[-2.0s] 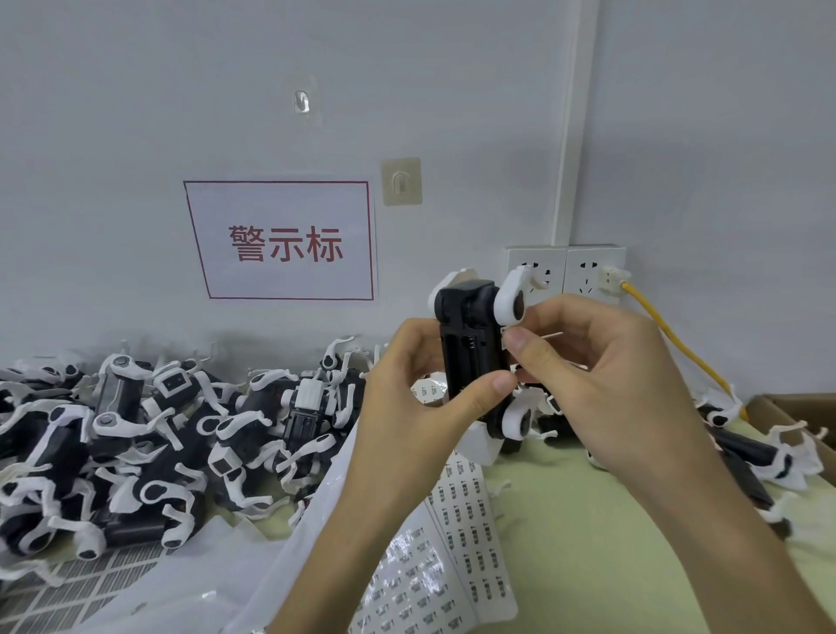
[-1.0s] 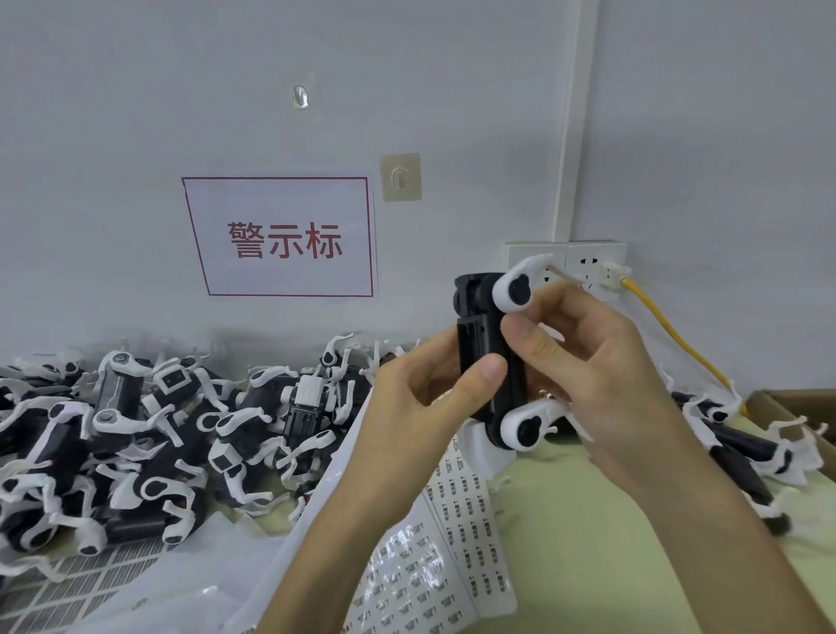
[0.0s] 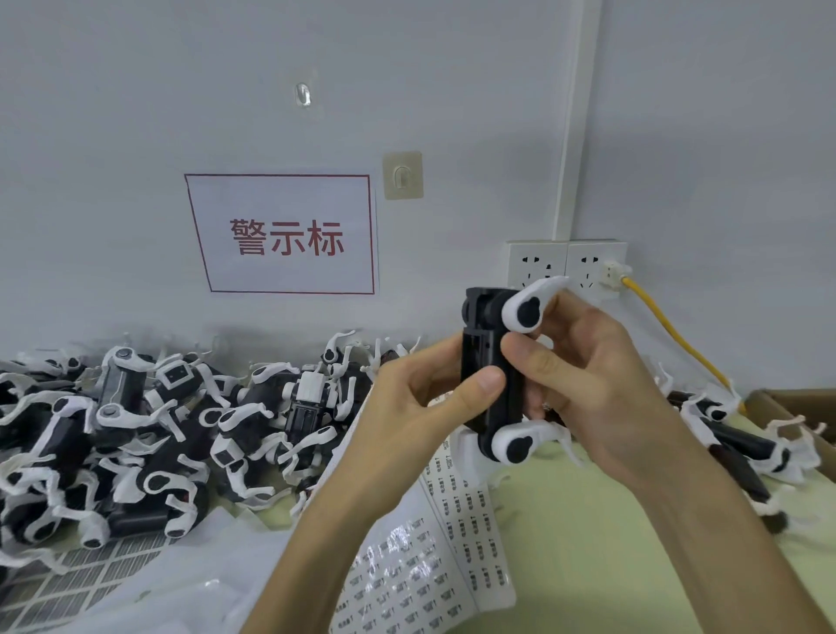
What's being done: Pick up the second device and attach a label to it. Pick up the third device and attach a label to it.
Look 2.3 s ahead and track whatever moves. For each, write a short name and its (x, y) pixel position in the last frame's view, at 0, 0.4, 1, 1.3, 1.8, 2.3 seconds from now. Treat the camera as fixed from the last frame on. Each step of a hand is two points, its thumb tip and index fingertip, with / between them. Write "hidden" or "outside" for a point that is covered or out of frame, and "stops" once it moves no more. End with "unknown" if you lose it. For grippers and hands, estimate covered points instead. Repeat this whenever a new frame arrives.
black and white robot dog toy: (494, 370) (479, 378) (482, 409) (491, 442) outside hidden
small white label sticker: (508, 347) (496, 359) (507, 398) (516, 432) hidden hidden
left hand: (492, 365)/(515, 350) (473, 372)/(496, 352) (491, 400)/(512, 390) (499, 395)/(502, 410) (412, 344)/(426, 349) (521, 468)/(526, 476)
right hand: (499, 345)/(502, 335) (507, 354)/(505, 358) (523, 405)/(490, 350) (534, 442)/(504, 399) outside (600, 343)/(574, 361)

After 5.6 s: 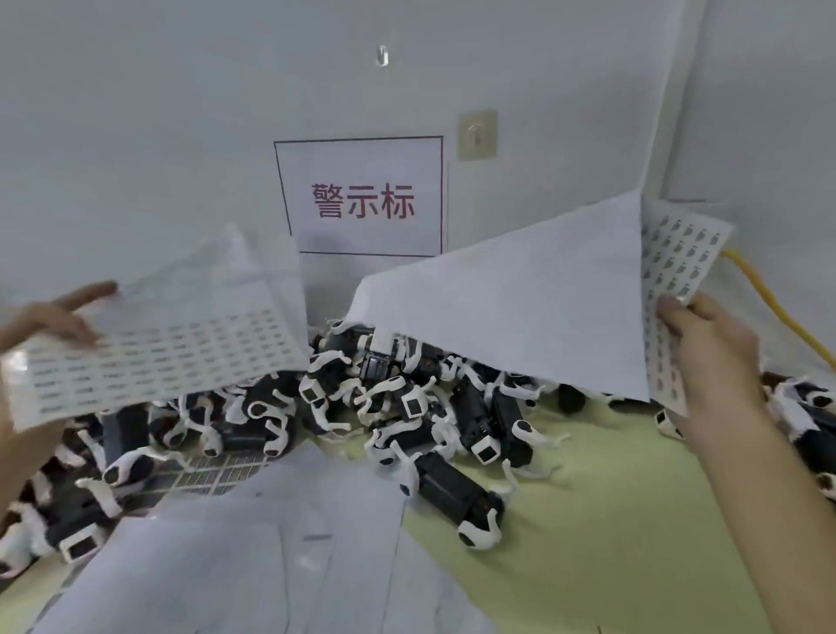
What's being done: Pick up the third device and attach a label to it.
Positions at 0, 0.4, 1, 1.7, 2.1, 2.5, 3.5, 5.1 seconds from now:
white label sheet: (562, 301) (522, 356) (524, 357) (508, 409) (560, 393) (617, 431) (600, 424) (357, 301)
right hand: (657, 301)/(646, 298) (610, 309)/(596, 312) (608, 302)/(594, 299) (576, 300)/(559, 296) (605, 307)/(581, 303) (634, 342)/(612, 328) (552, 302)/(560, 290) (553, 315)/(552, 283)

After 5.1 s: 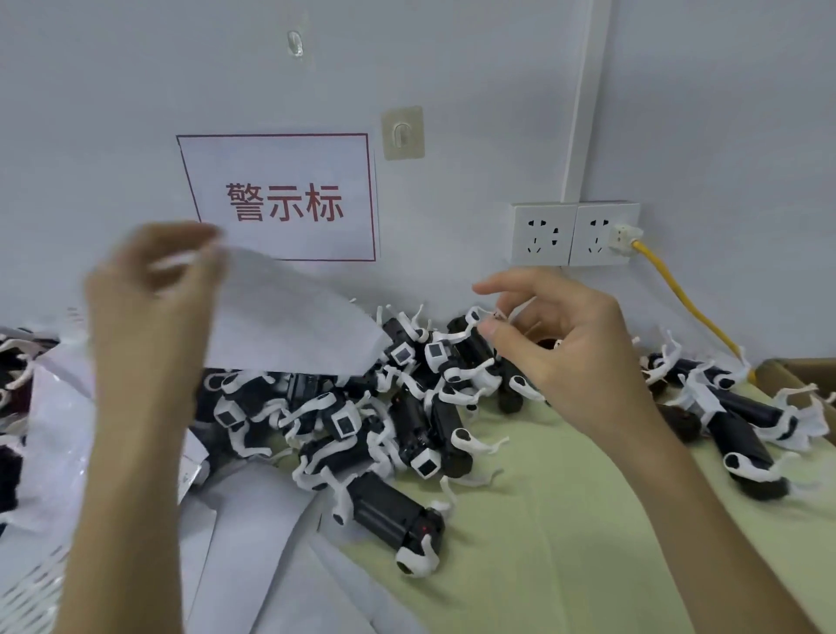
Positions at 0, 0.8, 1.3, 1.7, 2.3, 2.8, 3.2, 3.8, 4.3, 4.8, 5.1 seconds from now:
black and white robot dog toy: (451, 435) (451, 435) (451, 435) (446, 429) (501, 370) (462, 320) stops
white label sheet: (255, 320) (248, 548) stops
small white label sticker: (491, 314) (470, 312) (501, 304) (520, 299) (551, 289) (553, 271) (502, 294) (499, 295) stops
left hand: (237, 228)/(243, 212) (461, 316)/(468, 318) (457, 339)/(470, 308) (416, 437)/(442, 412) (514, 409)/(521, 360) (439, 291)/(491, 306) (457, 291)/(501, 299) (470, 299)/(497, 289) (467, 295)/(492, 290) (464, 297)/(486, 286) (463, 297)/(485, 283)
right hand: (478, 323)/(473, 290) (476, 316)/(471, 302) (504, 301)/(507, 311) (453, 459)/(468, 404) (548, 314)/(545, 296) (560, 266)/(555, 279) (502, 288)/(502, 302) (501, 282)/(500, 298) stops

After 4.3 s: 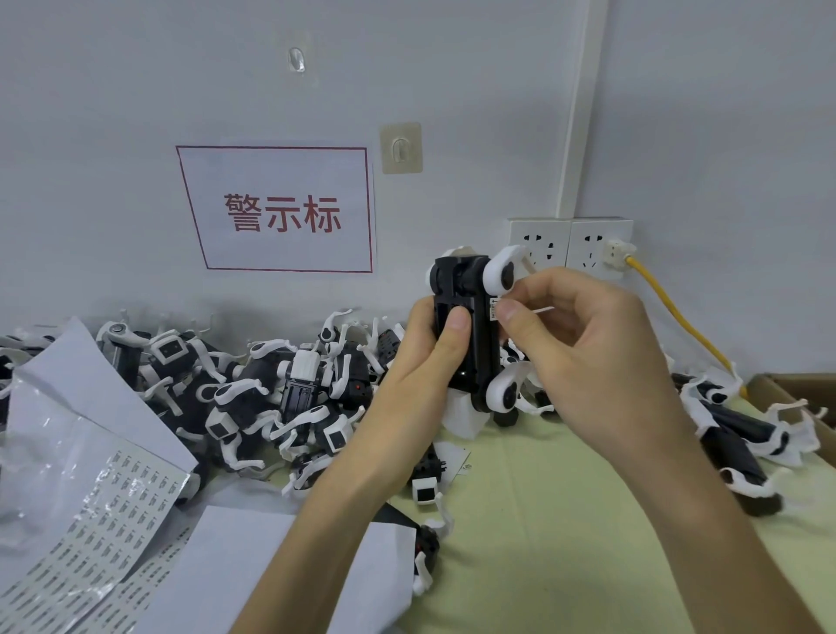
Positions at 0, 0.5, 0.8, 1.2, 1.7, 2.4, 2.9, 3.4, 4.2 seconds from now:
black and white robot dog toy: (468, 331) (463, 329) (464, 331) (463, 330) (464, 331) (465, 332) (470, 335) (493, 354) (493, 357)
small white label sticker: (494, 310) (491, 308) (493, 309) (492, 308) (495, 310) (493, 310) (492, 310) (497, 317) (506, 327)
left hand: (465, 309)/(489, 304) (463, 312)/(484, 301) (461, 311)/(483, 297) (456, 309)/(481, 299) (459, 311)/(480, 300) (462, 318)/(482, 299) (459, 312)/(491, 311) (469, 327)/(518, 348) (473, 319)/(523, 332)
right hand: (494, 298)/(497, 312) (494, 299)/(494, 310) (495, 298)/(495, 309) (497, 298)/(493, 312) (497, 300)/(492, 317) (498, 299)/(493, 310) (496, 310)/(516, 335) (504, 326)/(530, 337) (504, 321)/(525, 334)

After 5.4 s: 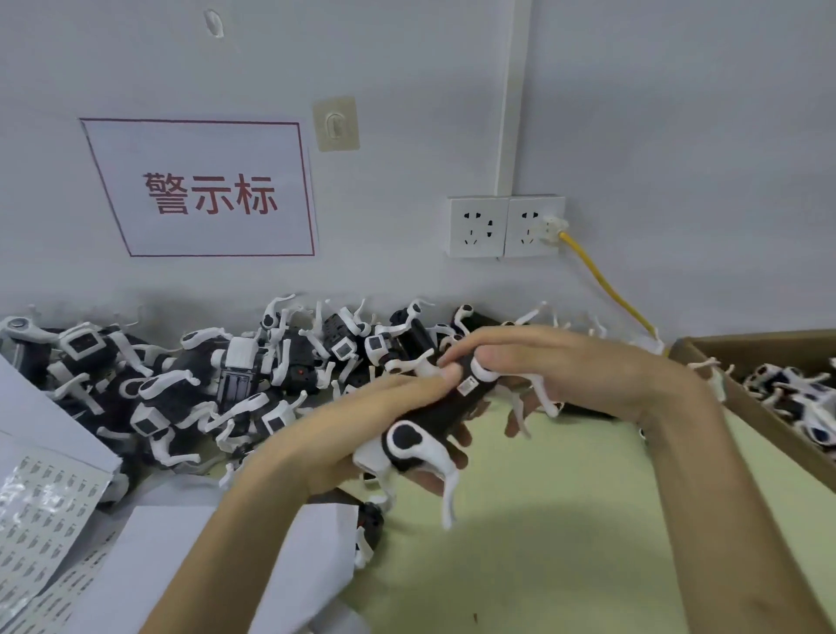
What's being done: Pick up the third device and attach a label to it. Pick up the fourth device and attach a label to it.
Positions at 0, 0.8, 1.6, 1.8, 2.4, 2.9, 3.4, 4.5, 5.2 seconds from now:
black and white robot dog toy: (346, 507) (346, 507) (331, 506) (332, 508) (361, 332) (356, 313) (436, 311) (382, 320) (406, 326)
black and white robot dog toy: hidden (372, 430) (365, 412) (372, 428) (491, 373) (582, 341) stops
left hand: (479, 375)/(482, 411) (405, 443)/(395, 393) (394, 497)/(391, 491) (379, 507)/(384, 511) (307, 302)/(322, 313) (316, 345)/(320, 313) (421, 329)/(419, 342) (399, 324)/(423, 329) (423, 335)/(431, 327)
right hand: (471, 354)/(442, 365) (623, 288)/(596, 284) (402, 395)/(404, 393) (346, 461)/(344, 420) (520, 361)/(506, 352) (576, 352)/(576, 328) (452, 294)/(406, 319) (403, 336)/(401, 288) (403, 338)/(400, 267)

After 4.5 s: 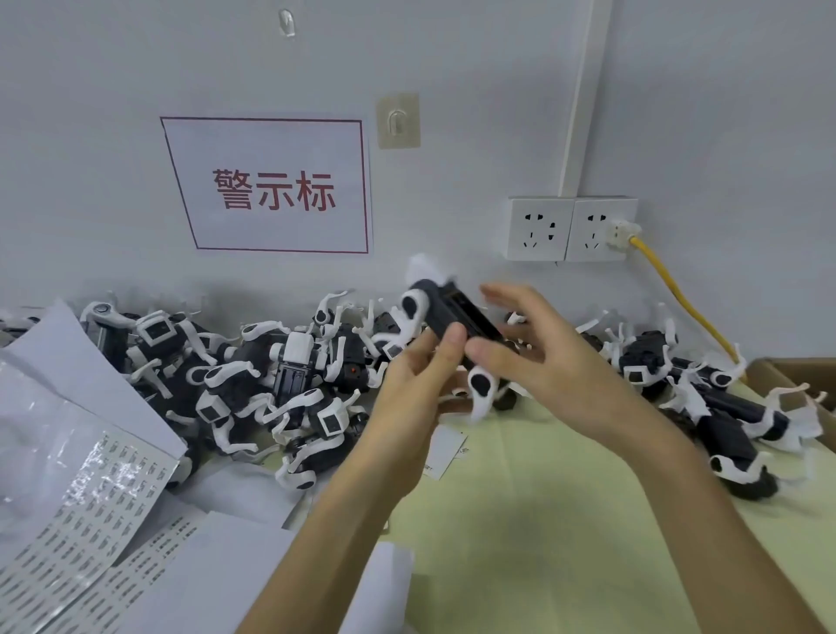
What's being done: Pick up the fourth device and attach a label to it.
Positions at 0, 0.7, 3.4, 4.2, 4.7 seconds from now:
black and white robot dog toy: (457, 327) (486, 336) (302, 267) (352, 336) (342, 331)
glossy white label sheet: (72, 471) (72, 471) (281, 423) (442, 455) (405, 446)
left hand: (465, 329)/(486, 336) (493, 343)/(498, 334) (347, 259)/(336, 258) (388, 355)/(379, 346) (380, 345)/(372, 340)
right hand: (473, 344)/(467, 291) (477, 346)/(470, 271) (356, 328)/(358, 324) (472, 334)/(440, 330) (395, 364)/(409, 350)

